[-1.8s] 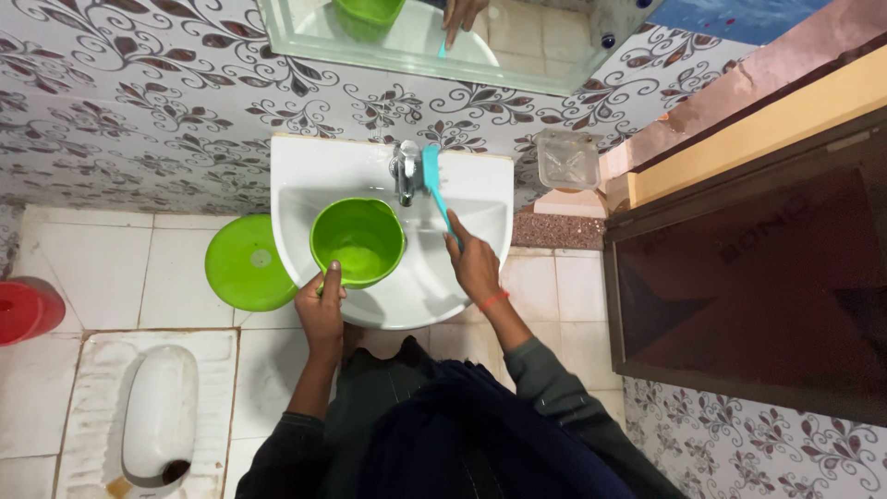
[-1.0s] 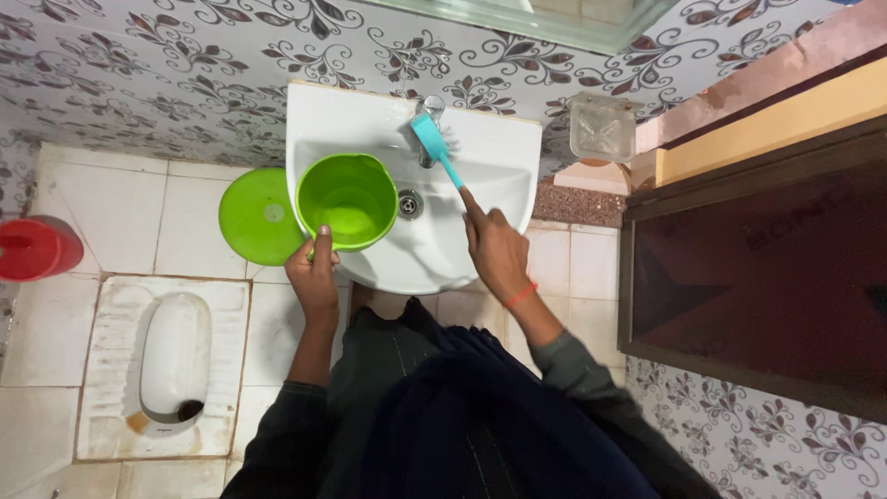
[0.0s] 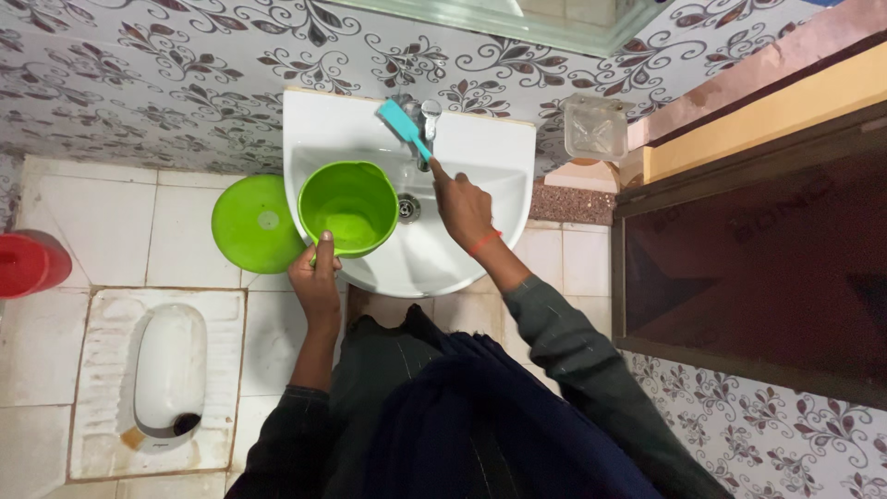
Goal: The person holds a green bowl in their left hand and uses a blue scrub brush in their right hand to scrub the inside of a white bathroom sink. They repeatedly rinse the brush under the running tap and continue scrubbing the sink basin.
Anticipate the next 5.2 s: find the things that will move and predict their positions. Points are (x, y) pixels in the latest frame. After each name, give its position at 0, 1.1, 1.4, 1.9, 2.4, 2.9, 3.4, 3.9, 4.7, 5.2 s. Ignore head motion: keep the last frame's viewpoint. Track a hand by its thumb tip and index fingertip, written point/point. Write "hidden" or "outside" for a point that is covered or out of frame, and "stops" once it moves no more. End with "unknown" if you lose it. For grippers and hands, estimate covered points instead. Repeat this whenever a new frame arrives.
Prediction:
green plastic mug with handle: (348, 209) (322, 216) (328, 220) (331, 224) (331, 227) (322, 241) (322, 247) (337, 240) (368, 220) (351, 220)
blue scrub brush: (417, 141) (420, 168) (367, 130) (402, 137) (425, 154) (413, 161) (341, 192) (480, 224) (465, 205) (420, 226)
left hand: (326, 236)/(337, 269) (301, 246)/(316, 277) (305, 249)/(321, 271) (308, 252)/(323, 275) (307, 254)/(319, 278) (297, 268)/(313, 284) (298, 276)/(315, 288) (313, 270)/(328, 291) (342, 249)/(357, 269) (328, 249)/(341, 275)
right hand: (438, 187)/(432, 158) (431, 217)/(434, 191) (383, 174)/(383, 148) (411, 178)/(413, 155) (431, 198)/(436, 174) (419, 203)/(425, 180) (371, 238)/(367, 215) (494, 233)/(499, 239) (475, 226)/(473, 215) (435, 248)/(432, 233)

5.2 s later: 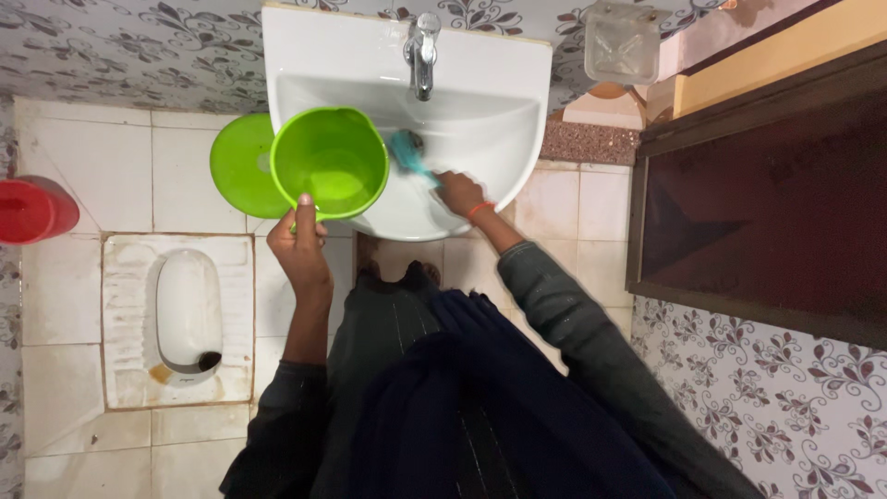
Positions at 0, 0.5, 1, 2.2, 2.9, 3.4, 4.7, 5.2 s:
green plastic mug with handle: (328, 164) (329, 158) (344, 151) (342, 154) (357, 162) (352, 174) (330, 181) (253, 174)
blue scrub brush: (419, 166) (399, 170) (496, 142) (509, 199) (543, 133) (494, 223) (379, 226) (362, 191)
left hand: (304, 198)/(322, 226) (303, 194)/(318, 230) (313, 181)/(327, 216) (314, 184)/(329, 217) (326, 190)/(338, 230) (325, 203)/(341, 234) (308, 218)/(328, 250) (234, 202)/(247, 236)
right hand: (435, 191)/(431, 174) (400, 196)/(405, 172) (513, 169)/(503, 154) (524, 246)/(527, 216) (553, 183)/(557, 154) (517, 271)/(516, 239) (379, 235)/(372, 205) (405, 234)/(391, 205)

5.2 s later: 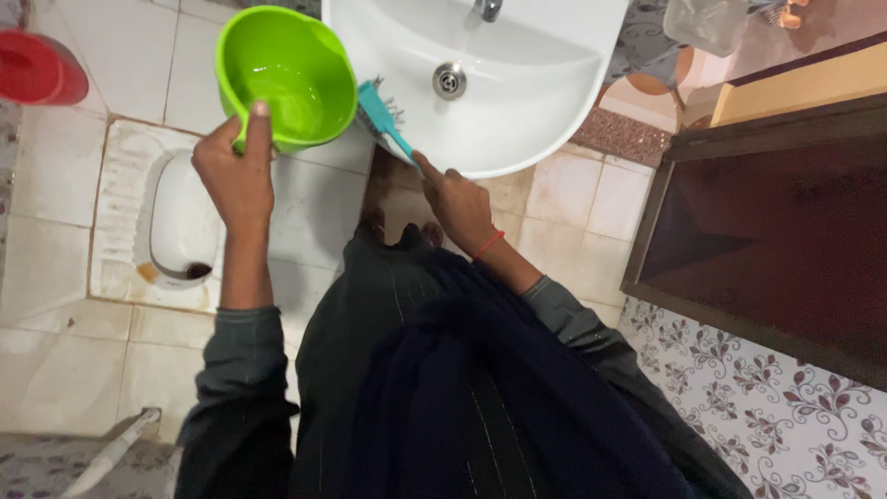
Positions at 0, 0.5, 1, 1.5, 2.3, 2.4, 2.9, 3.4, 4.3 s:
green plastic mug with handle: (286, 78) (300, 72) (297, 42) (295, 7) (336, 58) (340, 56) (354, 52) (349, 63) (389, 60)
blue scrub brush: (391, 129) (390, 121) (387, 106) (369, 92) (447, 119) (414, 125) (545, 116) (468, 103) (539, 46)
left hand: (260, 104)/(266, 145) (337, 89)/(308, 103) (339, 53)/(304, 68) (278, 14)/(254, 55) (309, 68)/(295, 117) (311, 69)/(304, 112) (321, 64)/(312, 108) (319, 75)/(318, 108) (359, 72)/(351, 108)
right hand: (426, 185)/(418, 151) (419, 174)/(413, 135) (408, 164)/(407, 125) (388, 135)/(382, 96) (457, 153)/(460, 133) (426, 157)/(428, 134) (559, 147)/(555, 133) (477, 127)/(475, 113) (529, 101)/(546, 74)

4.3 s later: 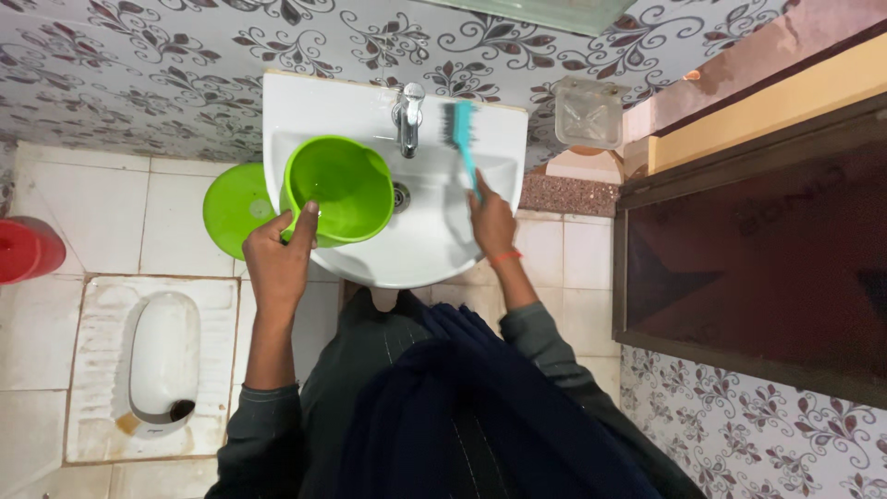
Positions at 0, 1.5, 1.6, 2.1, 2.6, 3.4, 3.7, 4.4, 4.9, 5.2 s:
green plastic mug with handle: (338, 191) (340, 215) (341, 215) (341, 216) (343, 214) (341, 217) (342, 217) (291, 150) (327, 71) (307, 131)
blue scrub brush: (466, 151) (501, 146) (509, 137) (510, 158) (463, 150) (513, 154) (432, 149) (439, 146) (442, 164) (477, 156)
left hand: (314, 206)/(312, 233) (317, 234)/(322, 258) (318, 236)/(324, 258) (318, 234)/(323, 258) (317, 233)/(321, 260) (316, 235)/(320, 261) (317, 237)/(322, 262) (316, 157)/(289, 157) (383, 98)/(365, 103) (317, 153)/(301, 169)
right hand: (468, 194)/(477, 170) (496, 184)/(507, 163) (502, 178)/(514, 157) (506, 199)/(518, 178) (467, 196)/(476, 175) (505, 192)/(516, 172) (435, 198)/(443, 169) (444, 195)/(452, 166) (449, 212)/(453, 184) (479, 200)/(488, 175)

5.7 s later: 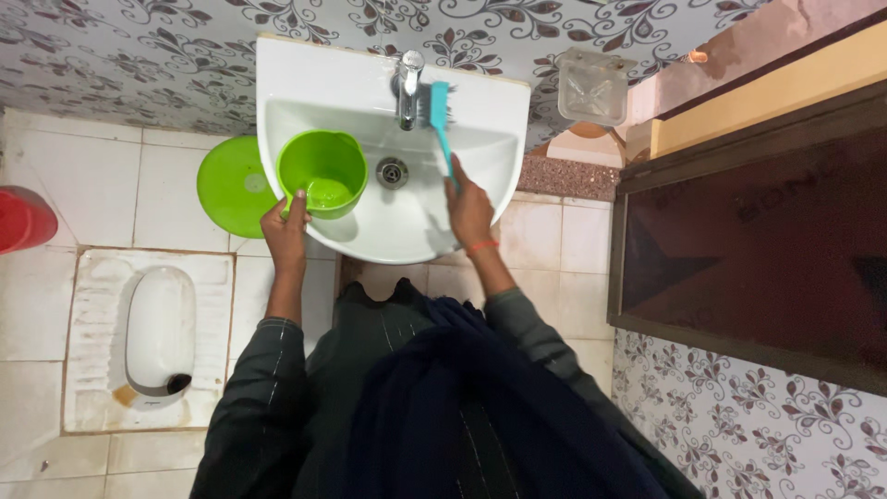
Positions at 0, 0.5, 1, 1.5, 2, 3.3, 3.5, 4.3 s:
blue scrub brush: (442, 132) (464, 129) (461, 182) (426, 156) (428, 161) (432, 178) (394, 181) (457, 180)
left hand: (302, 192)/(310, 210) (284, 187)/(297, 209) (292, 185)/(305, 200) (295, 188)/(306, 205) stops
right hand: (447, 181)/(456, 156) (464, 180)/(475, 155) (476, 186)/(477, 202) (442, 154)/(452, 164) (440, 152)/(449, 163) (442, 178)/(444, 191) (401, 195)/(395, 190) (475, 207)/(468, 190)

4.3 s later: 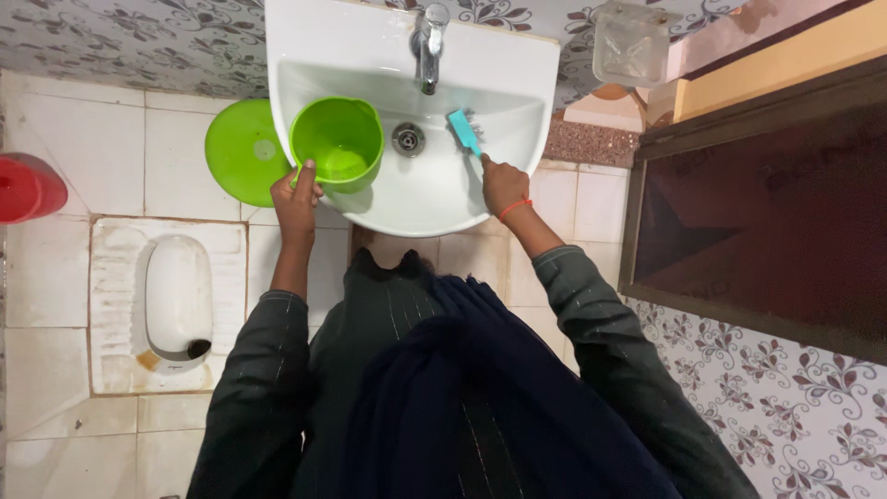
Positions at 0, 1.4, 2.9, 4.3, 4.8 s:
blue scrub brush: (474, 147) (464, 142) (419, 158) (422, 167) (396, 170)
right hand: (493, 175)/(485, 158) (474, 164)/(469, 154) (435, 187)/(430, 168) (439, 191)/(432, 179) (403, 198)/(400, 174)

